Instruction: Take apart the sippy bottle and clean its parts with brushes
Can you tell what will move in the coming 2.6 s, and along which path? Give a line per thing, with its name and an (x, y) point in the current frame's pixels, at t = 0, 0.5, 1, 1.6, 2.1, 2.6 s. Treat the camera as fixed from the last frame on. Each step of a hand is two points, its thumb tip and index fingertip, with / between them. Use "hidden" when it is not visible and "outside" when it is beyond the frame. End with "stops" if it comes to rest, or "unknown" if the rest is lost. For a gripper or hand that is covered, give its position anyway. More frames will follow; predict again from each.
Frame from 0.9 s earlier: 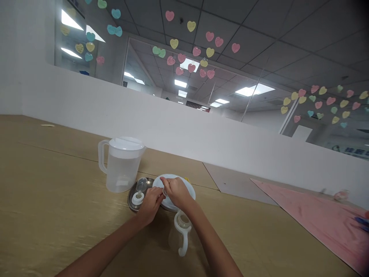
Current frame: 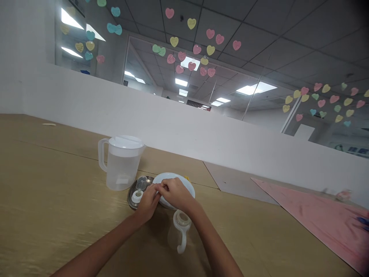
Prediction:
left hand: (162, 189)/(165, 192) (165, 192)/(166, 201) (168, 194)/(168, 201) (168, 194)/(168, 202) (168, 193)/(170, 191) (161, 189)/(164, 183)
right hand: (159, 185)/(163, 195) (169, 174)/(176, 187) (208, 156)/(210, 173) (183, 175)/(180, 181) (169, 183)/(167, 178) (174, 205)/(170, 204)

